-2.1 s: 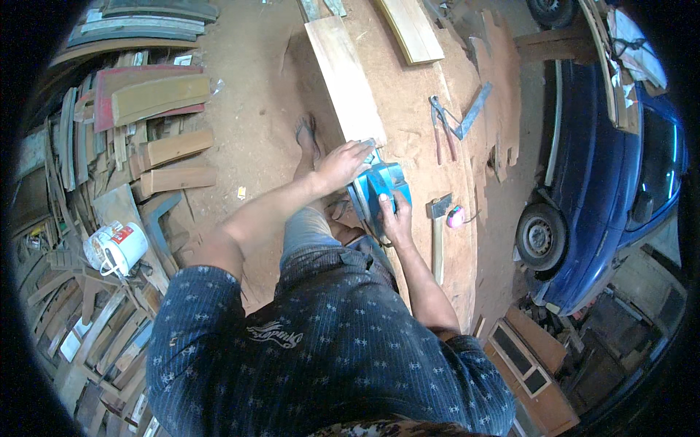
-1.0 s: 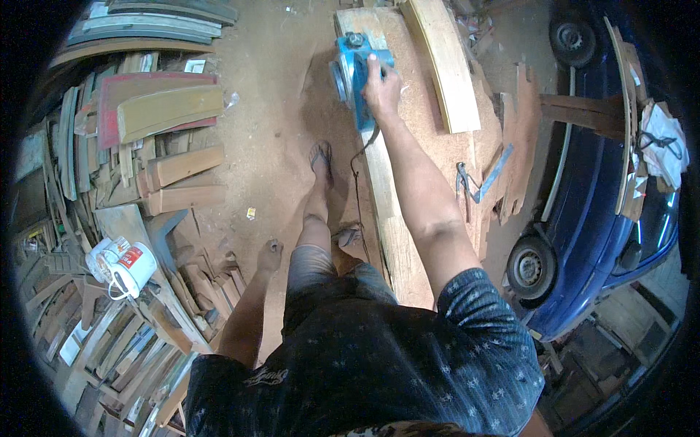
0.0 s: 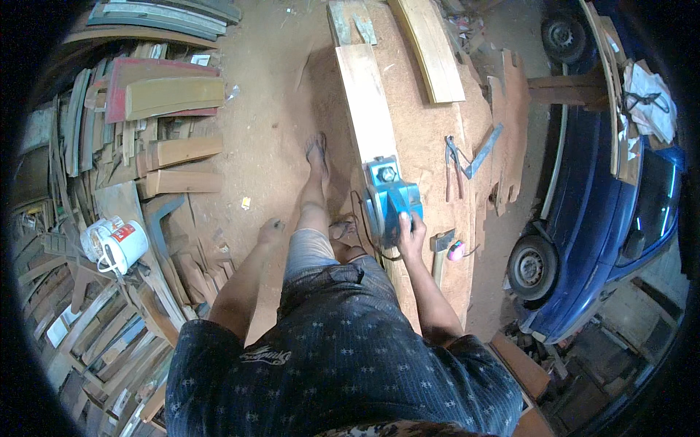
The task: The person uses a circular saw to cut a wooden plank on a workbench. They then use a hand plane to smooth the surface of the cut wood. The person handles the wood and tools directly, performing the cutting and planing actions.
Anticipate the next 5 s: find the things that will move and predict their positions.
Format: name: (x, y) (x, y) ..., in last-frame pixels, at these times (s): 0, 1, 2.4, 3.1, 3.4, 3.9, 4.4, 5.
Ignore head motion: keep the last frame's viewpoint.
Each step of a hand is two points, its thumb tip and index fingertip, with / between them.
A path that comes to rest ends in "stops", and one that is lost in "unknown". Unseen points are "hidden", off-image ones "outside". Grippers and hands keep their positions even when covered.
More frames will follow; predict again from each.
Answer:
blue electric planer: (392, 202) (363, 84) (365, 53) (397, 185) (405, 230) (414, 206) stops
pale wooden plank: (366, 104) (366, 104) (366, 104) (366, 104) (369, 113) (366, 117) (367, 80) (369, 87)
left hand: (284, 223)/(280, 221) (273, 196)/(268, 194) (279, 196)/(274, 194) (344, 146)/(344, 154) (370, 155)/(356, 159) (348, 137)/(349, 138) (345, 63)/(366, 67) (351, 86)/(363, 91)
right hand: (402, 211)/(399, 216) (373, 73)/(370, 85) (376, 36)/(373, 52) (409, 193)/(401, 201) (420, 236)/(415, 235) (423, 211)/(414, 215) stops

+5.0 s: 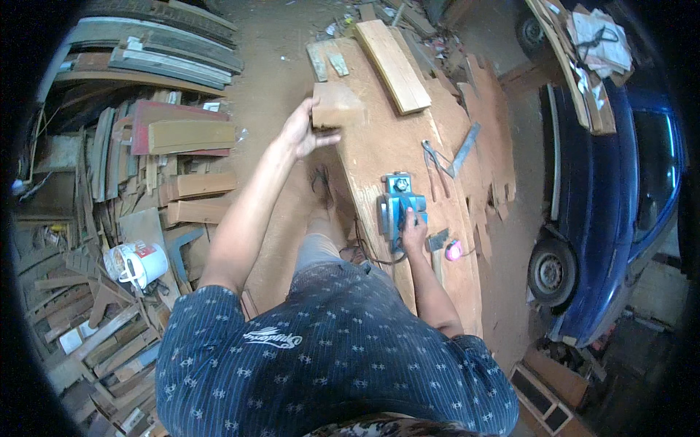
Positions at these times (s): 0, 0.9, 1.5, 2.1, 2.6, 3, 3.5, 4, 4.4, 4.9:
blue electric planer: (401, 210) (401, 212) (402, 225) (375, 183) (350, 121) (332, 87) (349, 119) (371, 170) (382, 205) (380, 218)
pale wooden plank: (338, 106) (346, 137) (346, 137) (346, 137) (340, 142) (341, 138) (339, 142) (339, 123) (344, 128) (344, 123)
left hand: (318, 104)/(332, 109) (205, 373)/(183, 351) (201, 377)/(207, 376) (309, 184)/(312, 181) (359, 202)/(344, 186) (358, 203)/(344, 185) (356, 201)/(346, 185) (332, 149)/(333, 152) (338, 150)/(334, 151) (334, 137)/(333, 139)
right hand: (410, 209)/(406, 216) (400, 215)/(401, 219) (408, 234)/(406, 237) (382, 188)/(381, 194) (358, 112)/(359, 125) (337, 69)/(339, 83) (357, 107)/(356, 121) (381, 173)/(377, 182) (396, 213)/(392, 220) (387, 230)/(389, 231)

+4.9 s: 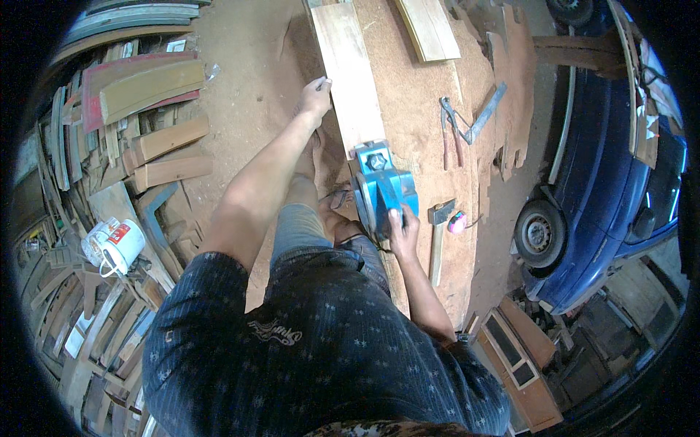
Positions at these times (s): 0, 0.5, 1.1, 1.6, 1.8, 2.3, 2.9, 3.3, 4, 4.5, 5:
blue electric planer: (384, 191) (354, 96) (325, 12) (361, 149) (370, 180) (348, 102) (323, 8) (330, 27) (361, 142) (370, 178) (337, 54)
pale wooden plank: (349, 76) (317, 53) stops
left hand: (328, 79)/(325, 80) (265, 174)/(264, 176) (245, 173)/(249, 176) (263, 180)/(263, 182) (268, 190)/(268, 192) (261, 192)/(263, 194) (244, 187)/(249, 190) (251, 160)/(250, 160) (354, 107)/(363, 95) (360, 154)/(371, 132) (257, 155)/(252, 144)
right hand: (392, 209)/(393, 206) (363, 96)/(363, 107) outside/(337, 10) (371, 155)/(368, 159) (379, 191)/(378, 191) (356, 98)/(356, 111) outside/(335, 2) (334, 8)/(339, 22) (364, 143)/(363, 149) (374, 187)/(376, 186) (344, 41)/(348, 56)

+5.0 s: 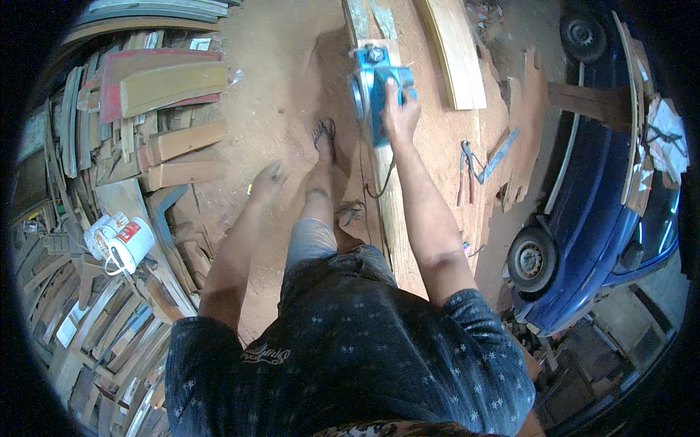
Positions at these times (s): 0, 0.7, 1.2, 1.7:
blue electric planer: (380, 93) (388, 116) (396, 206) (386, 95)
left hand: (286, 175)/(280, 162) (277, 185)/(276, 180) (268, 222)/(272, 220) (273, 205)/(276, 208)
right hand: (390, 83)/(388, 95) (401, 113)/(396, 119) (406, 218)/(403, 222) (397, 89)/(396, 97)

